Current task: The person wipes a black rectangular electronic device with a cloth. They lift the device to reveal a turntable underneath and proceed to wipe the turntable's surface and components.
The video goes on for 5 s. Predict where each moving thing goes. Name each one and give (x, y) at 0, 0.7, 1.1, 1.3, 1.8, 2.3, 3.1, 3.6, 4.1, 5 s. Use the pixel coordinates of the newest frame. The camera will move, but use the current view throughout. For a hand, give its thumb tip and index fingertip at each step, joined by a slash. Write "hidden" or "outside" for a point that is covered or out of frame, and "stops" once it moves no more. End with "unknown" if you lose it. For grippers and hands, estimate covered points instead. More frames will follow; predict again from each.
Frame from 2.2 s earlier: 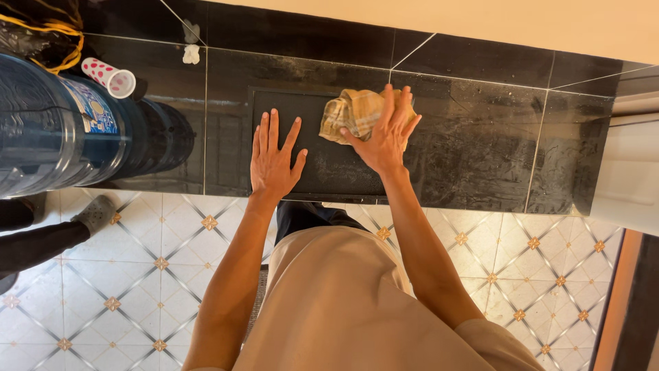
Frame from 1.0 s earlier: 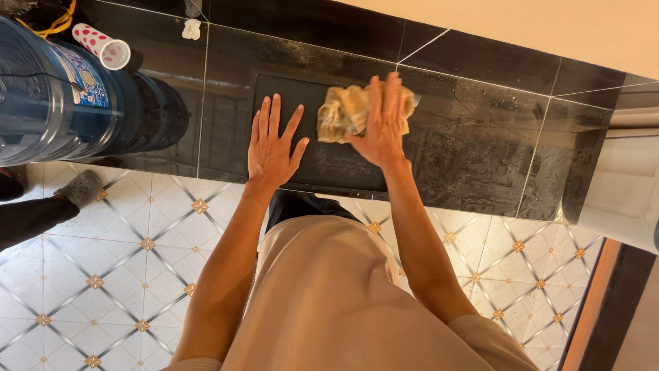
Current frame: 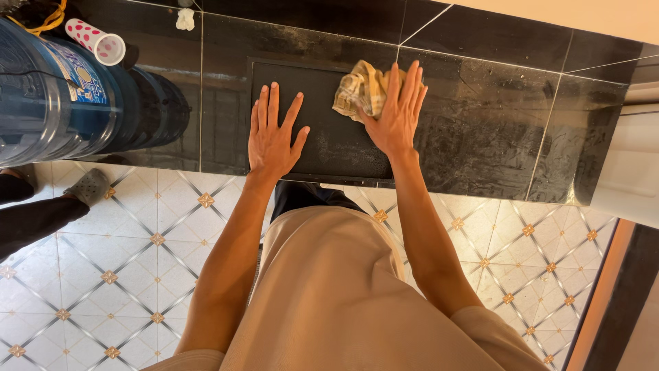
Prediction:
yellow plaid cloth: (371, 92) (366, 145) (371, 103) (350, 102) (355, 147) (348, 109) (355, 108) (351, 117) (355, 116) (373, 107)
left hand: (306, 127)/(299, 94) (306, 127)/(299, 92) (307, 128)/(300, 94) (305, 128)/(298, 95) (299, 126)/(297, 94) (300, 126)/(294, 92) (300, 129)/(294, 96) (300, 127)/(294, 94) (300, 124)/(294, 92) (294, 130)/(288, 102)
right hand: (357, 107)/(397, 65) (341, 165)/(375, 121) (349, 114)/(388, 70) (322, 124)/(348, 70) (342, 175)/(348, 124) (329, 132)/(347, 80) (336, 128)/(365, 76) (336, 139)/(347, 92) (337, 134)/(363, 85) (369, 136)/(392, 86)

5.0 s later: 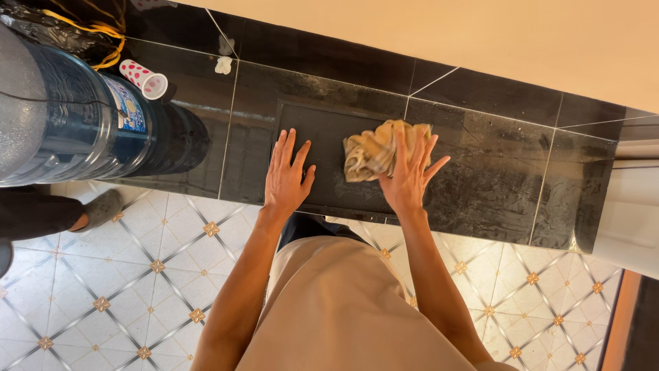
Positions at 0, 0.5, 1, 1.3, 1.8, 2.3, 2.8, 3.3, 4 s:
yellow plaid cloth: (383, 150) (340, 145) (384, 162) (378, 138) (350, 139) (341, 151) (329, 138) (338, 138) (366, 147)
left hand: (311, 166)/(309, 140) (302, 166)/(305, 144) (301, 161)/(300, 143) (300, 162)/(300, 143) (299, 163)/(299, 143) (298, 164)/(297, 143) stops
right hand: (377, 176)/(402, 133) (322, 178)/(341, 127) (377, 197)/(389, 147) (353, 162)/(375, 120) (330, 171)/(345, 116) (329, 190)/(330, 138) (318, 175)/(314, 125) (320, 166)/(338, 111) (352, 180)/(361, 126)

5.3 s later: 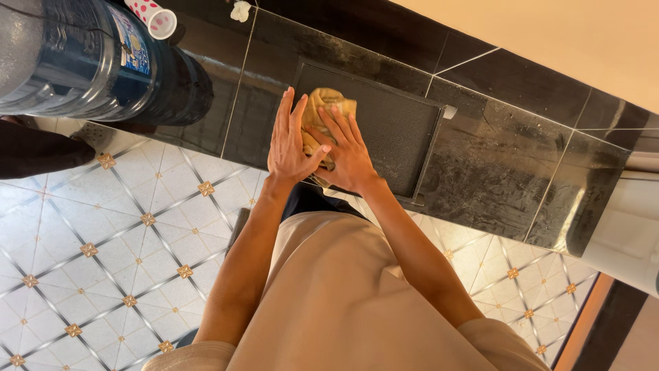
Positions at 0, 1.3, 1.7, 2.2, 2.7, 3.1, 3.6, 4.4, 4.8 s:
yellow plaid cloth: (325, 129) (370, 126) (381, 165) (415, 159) (423, 126) (412, 163) (404, 158) (409, 133) (392, 183)
left hand: (334, 145)/(302, 96) (319, 141)/(338, 120) (317, 140)/(339, 120) (321, 140)/(340, 123) (325, 139)/(340, 123) (334, 138)/(343, 117) (351, 143)/(356, 112) stops
right hand: (312, 170)/(306, 127) (343, 156)/(361, 106) (359, 193)/(375, 153) (397, 173)/(431, 147) (401, 135)/(436, 107) (384, 177)/(418, 148) (374, 176)/(410, 141) (382, 147)/(409, 114) (365, 212)/(387, 170)

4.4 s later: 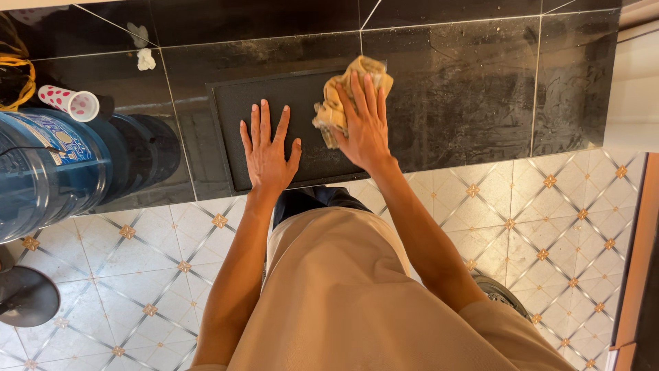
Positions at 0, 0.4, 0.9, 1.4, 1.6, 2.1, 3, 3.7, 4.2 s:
yellow plaid cloth: (351, 102) (354, 161) (341, 136) (328, 94) (329, 114) (331, 159) (310, 117) (307, 149) (291, 95)
left hand: (297, 140)/(286, 108) (296, 138)/(284, 107) (284, 147)/(267, 117) (286, 146)/(270, 116) (285, 145)/(268, 115) (284, 146)/(266, 115) (267, 138)/(263, 111) (265, 139)/(259, 114) (251, 144)/(236, 119)
right hand: (332, 128)/(340, 83) (341, 200)/(342, 151) (319, 169)/(329, 113) (305, 115)/(315, 61) (307, 146)/(314, 87) (313, 192)/(316, 140) (291, 151)/(294, 95) (294, 178)/(286, 133) (272, 118)/(278, 69)

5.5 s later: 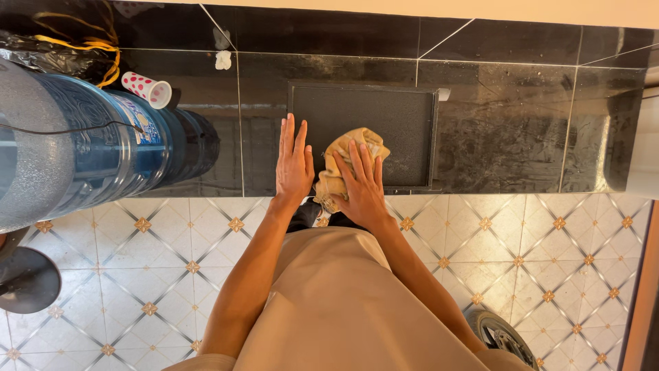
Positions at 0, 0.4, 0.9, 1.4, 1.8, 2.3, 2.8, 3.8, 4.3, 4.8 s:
yellow plaid cloth: (350, 165) (338, 121) (312, 100) (321, 166) (410, 177) (430, 183) (429, 180) (435, 158) (429, 107) (423, 90)
black rectangular speaker: (361, 138) (361, 138) (361, 138) (361, 138) (360, 142) (367, 139) (365, 139) (359, 155) (357, 135) (354, 122)
left hand: (308, 146)/(304, 122) (312, 148)/(298, 122) (306, 147)/(278, 117) (296, 145)/(285, 117) (327, 191)/(284, 139) (331, 196)/(287, 136) (333, 194)/(292, 137) (321, 172)/(278, 129) (317, 115)/(279, 97) (313, 94)/(283, 95)
right hand: (331, 198)/(337, 154) (317, 148)/(325, 101) (302, 127)/(286, 88) (311, 208)/(299, 167) (390, 203)/(400, 167) (406, 191)/(445, 169) (408, 190)/(445, 166) (422, 172)/(455, 143) (414, 115)/(456, 79) (410, 95)/(450, 65)

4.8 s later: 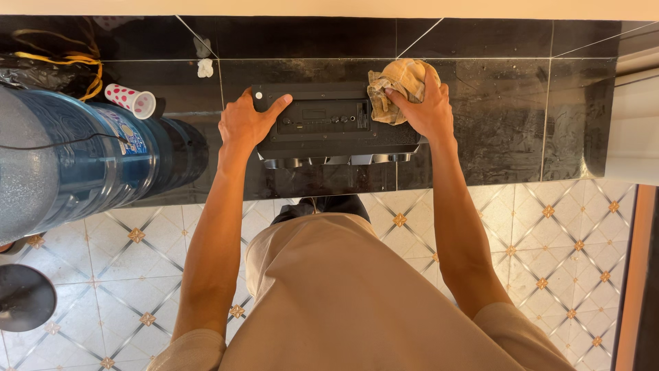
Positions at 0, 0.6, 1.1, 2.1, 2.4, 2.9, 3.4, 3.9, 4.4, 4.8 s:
yellow plaid cloth: (401, 89) (393, 98) (395, 120) (265, 134) (316, 142) (383, 135) (412, 111) (437, 145) (432, 150) (430, 139)
black rectangular speaker: (336, 124) (331, 123) (327, 120) (329, 120) (336, 120) (336, 116) (335, 118) (344, 120) (343, 120) (346, 138)
left hand: (291, 98)/(262, 101) (288, 97)/(237, 61) (289, 106)/(258, 73) (209, 104)/(248, 82) (279, 118)/(250, 83) (300, 135)/(247, 88) (310, 161)/(245, 99) (312, 168)/(252, 120) (309, 164)/(252, 119) (304, 138)/(260, 106)
right hand: (388, 95)/(425, 64) (380, 122)/(393, 92) (381, 143)/(409, 101) (270, 161)/(262, 136) (315, 175)/(303, 141) (372, 169)/(382, 130) (397, 126)/(425, 96) (437, 152)/(432, 136) (431, 152)/(428, 138) (430, 147)/(433, 134)

